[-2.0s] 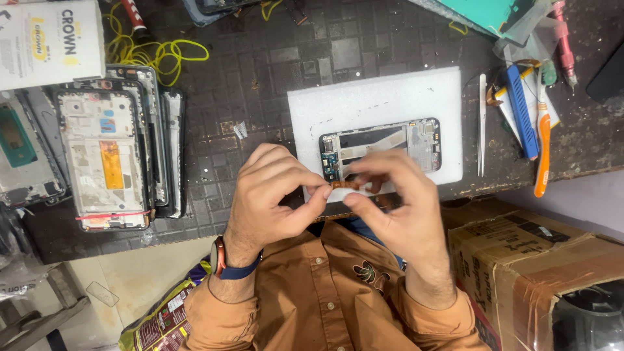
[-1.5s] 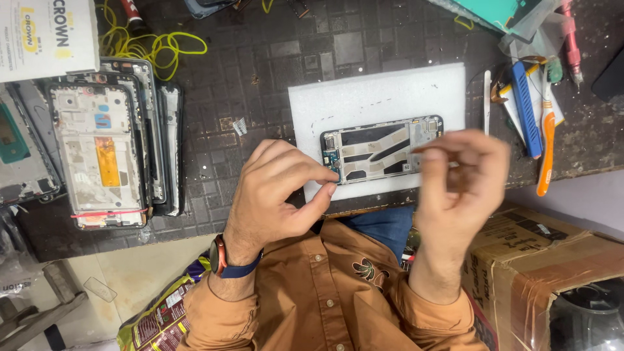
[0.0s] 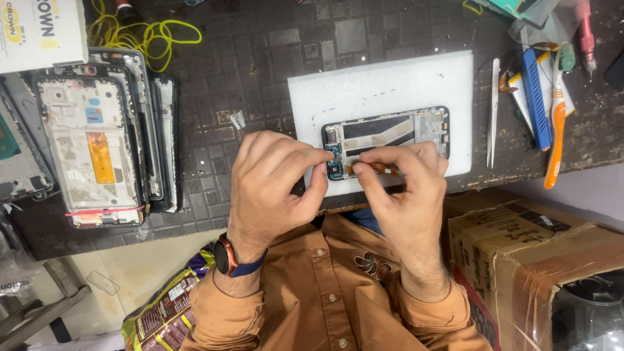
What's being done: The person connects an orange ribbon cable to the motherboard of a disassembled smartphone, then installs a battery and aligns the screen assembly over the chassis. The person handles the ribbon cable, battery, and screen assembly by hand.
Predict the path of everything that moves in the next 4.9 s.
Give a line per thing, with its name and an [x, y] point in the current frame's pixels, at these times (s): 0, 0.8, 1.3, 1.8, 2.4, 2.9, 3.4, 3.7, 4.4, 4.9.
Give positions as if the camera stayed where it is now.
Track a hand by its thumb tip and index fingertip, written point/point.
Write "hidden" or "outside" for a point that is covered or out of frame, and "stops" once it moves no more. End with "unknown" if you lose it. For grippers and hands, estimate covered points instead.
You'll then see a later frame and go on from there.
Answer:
narrow orange ribbon cable: [382, 168] [378, 176] [375, 181] [362, 166] [383, 172] [380, 162] stops
left hand: [319, 164]/[323, 158] [318, 176]/[325, 167] [328, 192]/[338, 169] [327, 194]/[337, 166] [327, 198]/[341, 168] [322, 194]/[340, 167] [328, 197]/[352, 168] [332, 197]/[352, 166] [334, 188]/[370, 160] [332, 192]/[366, 159]
right hand: [358, 168]/[368, 157] [348, 164]/[356, 157] [347, 164]/[356, 162] [365, 166]/[373, 161] [367, 165]/[377, 157] [366, 158]/[385, 150] [374, 155]/[391, 151] [385, 155]/[400, 148] [386, 154]/[401, 151] [390, 155]/[406, 147]

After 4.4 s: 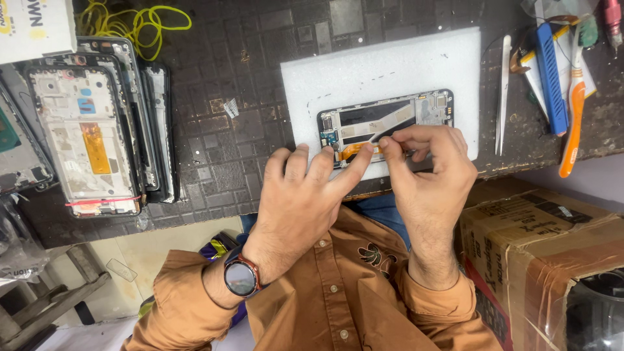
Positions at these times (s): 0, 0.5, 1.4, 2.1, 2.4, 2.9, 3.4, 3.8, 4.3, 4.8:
narrow orange ribbon cable: [376, 148] [378, 147] [381, 146] [381, 146] [382, 146] [385, 142] [391, 141] [400, 139] stops
left hand: [331, 177]/[367, 147] [330, 181]/[364, 146] [331, 181]/[365, 146] [328, 182]/[365, 148] [330, 183]/[364, 145] [351, 174]/[402, 138] [360, 169]/[410, 129] [369, 168]/[413, 126] [369, 164]/[414, 128] [381, 168]/[405, 143]
right hand: [385, 140]/[401, 137] [389, 141]/[406, 132] [408, 128]/[421, 127] [409, 129]/[424, 127] [413, 128]/[425, 126] [420, 127]/[425, 118] [443, 129]/[441, 127] [489, 127]/[469, 140] [491, 130]/[469, 142] [508, 150]/[484, 153]

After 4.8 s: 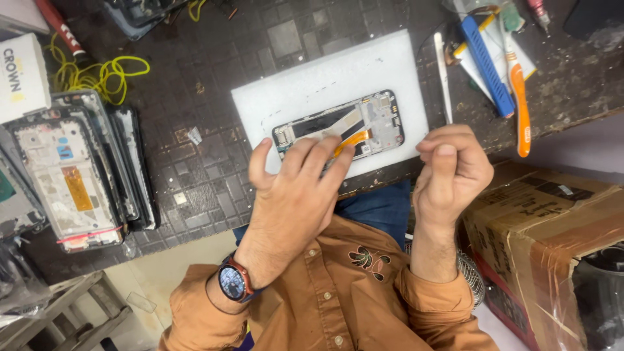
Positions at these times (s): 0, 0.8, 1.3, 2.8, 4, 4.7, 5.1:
narrow orange ribbon cable: [344, 145] [310, 161] stops
wide orange ribbon cable: [459, 50] [447, 2] [443, 41] [315, 158] [326, 139] stops
left hand: [331, 175]/[346, 149] [307, 172]/[309, 137] [297, 169]/[295, 132] [289, 176]/[281, 173] [266, 164]/[265, 146] [272, 172]/[273, 148] [276, 173]/[281, 148]
right hand: [444, 140]/[429, 146] [482, 12]/[484, 4] [485, 17]/[481, 10] [307, 169]/[304, 166] [314, 155]/[302, 152] stops

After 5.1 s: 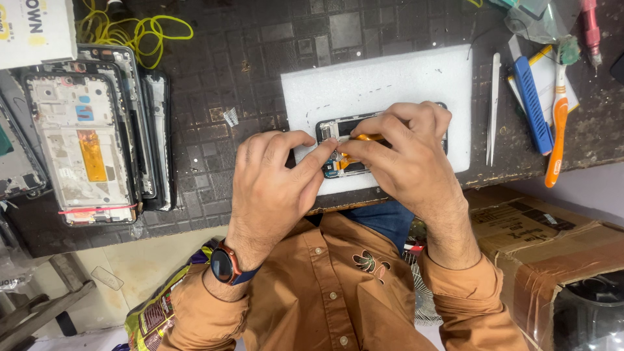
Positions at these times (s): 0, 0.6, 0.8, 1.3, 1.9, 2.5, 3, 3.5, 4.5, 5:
wide orange ribbon cable: [365, 137] [354, 144] [354, 143] [354, 144] [353, 147] [348, 149] stops
right hand: [351, 155]/[346, 145] [347, 153]/[350, 133] [346, 155]/[350, 131] [346, 155]/[351, 133] [346, 154]/[351, 136] [345, 156]/[352, 142] stops

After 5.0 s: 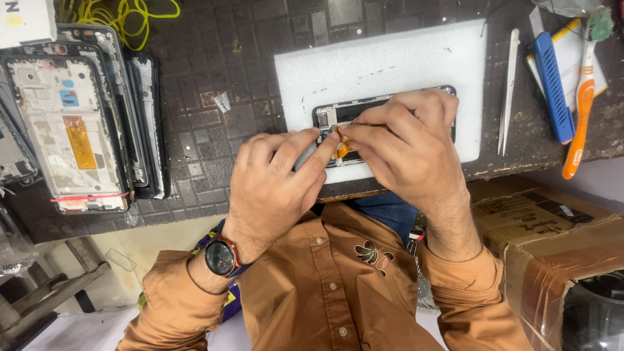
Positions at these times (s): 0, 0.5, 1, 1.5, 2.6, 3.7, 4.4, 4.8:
wide orange ribbon cable: [346, 136] [348, 136] [358, 127] [345, 136] [344, 137] [362, 130] [351, 137] [344, 138]
left hand: [319, 165]/[333, 136] [314, 161]/[325, 134] [320, 166]/[333, 132] [318, 159]/[329, 128] [309, 159]/[326, 129] [314, 160]/[327, 130] [314, 164]/[320, 133] [314, 157]/[329, 127]

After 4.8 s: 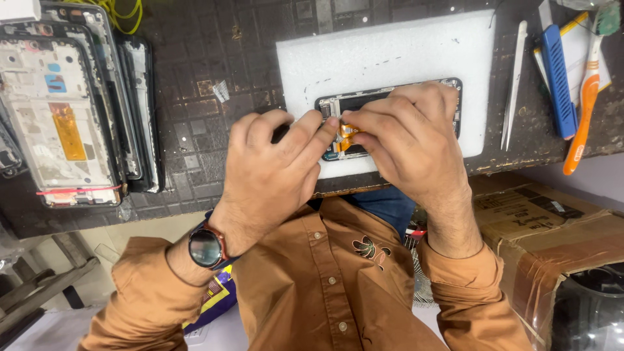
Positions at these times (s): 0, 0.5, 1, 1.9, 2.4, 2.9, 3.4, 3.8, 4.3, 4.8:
wide orange ribbon cable: [351, 128] [357, 129] [359, 130] [376, 122] [372, 120] [373, 122] [370, 123] [371, 124] [371, 126] [382, 126]
left hand: [319, 146]/[337, 116] [320, 149]/[336, 118] [325, 149]/[339, 120] [315, 157]/[324, 125] [317, 158]/[325, 126] [317, 158]/[324, 126] [316, 157]/[326, 123] [316, 155]/[325, 121] [323, 154]/[339, 126] [322, 157]/[337, 126]
right hand: [352, 137]/[353, 117] [352, 136]/[358, 120] [353, 136]/[358, 118] [355, 127]/[352, 126] [355, 127]/[350, 125] [356, 130]/[345, 128] [353, 129]/[344, 125] [353, 129]/[341, 120] [368, 129]/[368, 113] [375, 125]/[394, 104]

